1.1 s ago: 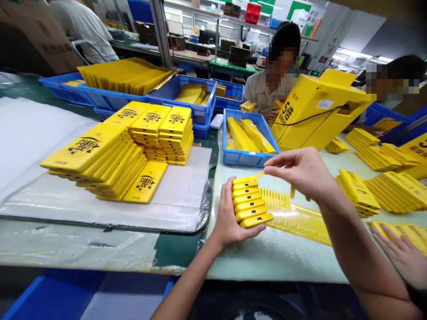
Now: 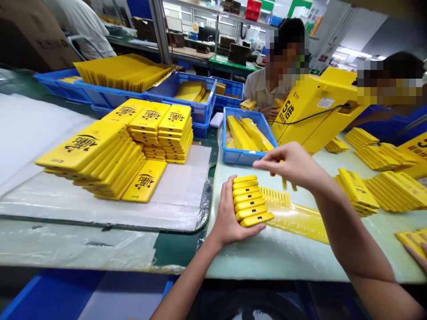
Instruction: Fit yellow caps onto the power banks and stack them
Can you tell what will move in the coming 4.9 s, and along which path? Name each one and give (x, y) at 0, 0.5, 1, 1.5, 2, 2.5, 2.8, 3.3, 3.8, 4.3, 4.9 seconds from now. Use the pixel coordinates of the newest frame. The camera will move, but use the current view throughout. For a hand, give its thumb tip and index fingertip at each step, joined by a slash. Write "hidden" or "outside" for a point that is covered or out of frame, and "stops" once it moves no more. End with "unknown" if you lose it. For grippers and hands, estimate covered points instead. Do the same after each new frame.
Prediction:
thin yellow cap strips: (286, 180) (260, 183) (252, 188) (251, 190) (255, 195) (257, 198) (253, 196) (252, 196) (251, 195) hidden hidden
right hand: (248, 168)/(257, 172) (261, 182)/(261, 176) (256, 185)/(245, 185) (253, 188)/(245, 190) (250, 185)/(251, 178) (251, 197)/(267, 207) (251, 201)/(258, 191) (255, 190)/(257, 186) (253, 192)/(256, 188) (252, 171)/(252, 165) (250, 175)/(238, 162)

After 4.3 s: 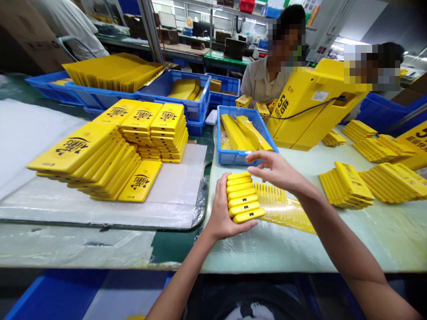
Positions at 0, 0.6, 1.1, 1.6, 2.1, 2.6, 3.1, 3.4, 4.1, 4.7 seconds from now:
thin yellow cap strips: hidden hidden hidden (280, 189) (287, 206) (275, 219) (273, 221) (268, 210) (267, 212) (266, 198)
right hand: (244, 168)/(245, 162) (241, 173)/(231, 160) (267, 167)/(266, 169) (278, 189)/(281, 189) (272, 188)/(277, 190) (252, 198)/(259, 202) (250, 200)/(254, 207) (262, 206)/(264, 203) (253, 204)/(251, 201) (268, 193)/(278, 190)

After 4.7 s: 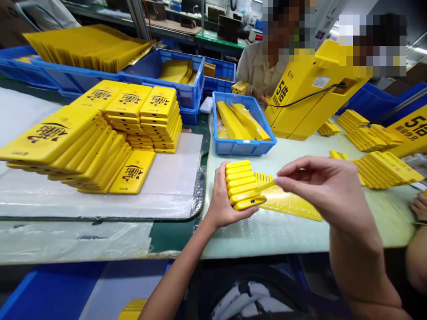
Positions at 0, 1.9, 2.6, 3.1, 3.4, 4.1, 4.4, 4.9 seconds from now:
right hand: (269, 181)/(278, 178) (251, 186)/(246, 176) (259, 176)/(265, 186) (255, 173)/(261, 180) (254, 177)/(257, 184) (251, 167)/(253, 173) (236, 171)/(242, 177) (245, 173)/(248, 175)

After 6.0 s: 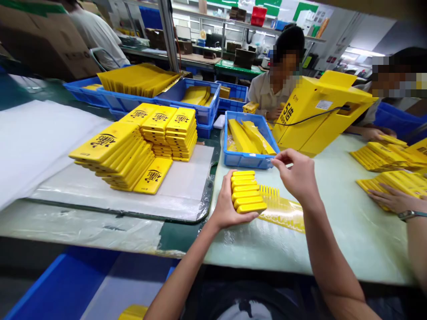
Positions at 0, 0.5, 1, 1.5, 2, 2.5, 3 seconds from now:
right hand: (266, 164)/(267, 166) (247, 170)/(248, 176) (243, 169)/(242, 170) (250, 163)/(252, 167) (255, 171)/(256, 174) (242, 170)/(242, 174) (248, 169)/(247, 173)

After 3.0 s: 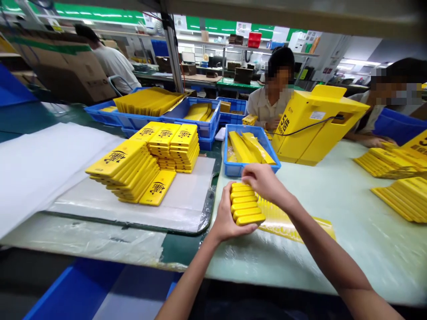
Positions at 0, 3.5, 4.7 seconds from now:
stack of yellow power banks: (119, 164) (119, 164) (152, 179)
yellow power bank: (158, 187) (158, 207) hidden
left hand: (259, 228)/(236, 182) (175, 214)/(166, 211) (138, 186)/(140, 178)
right hand: (247, 179)/(246, 183) (170, 208)/(183, 209) (149, 176)/(139, 179)

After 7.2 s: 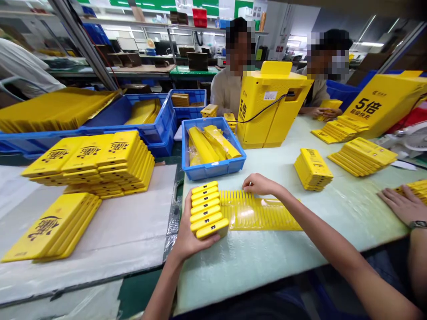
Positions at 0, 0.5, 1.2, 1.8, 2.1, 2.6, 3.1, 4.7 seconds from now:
thin yellow cap strips: (248, 196) (250, 194) (243, 186) (219, 195) (222, 196) (220, 198) (219, 208) (225, 207)
left hand: (222, 234)/(198, 184) (223, 235)/(195, 184) (224, 238)/(195, 185) stops
right hand: (246, 190)/(246, 192) (242, 195)/(246, 194) (232, 177)/(239, 180) (204, 184)/(211, 189) (212, 186)/(211, 191) (205, 186)/(207, 188) (201, 189)/(203, 192) (204, 189)/(203, 189)

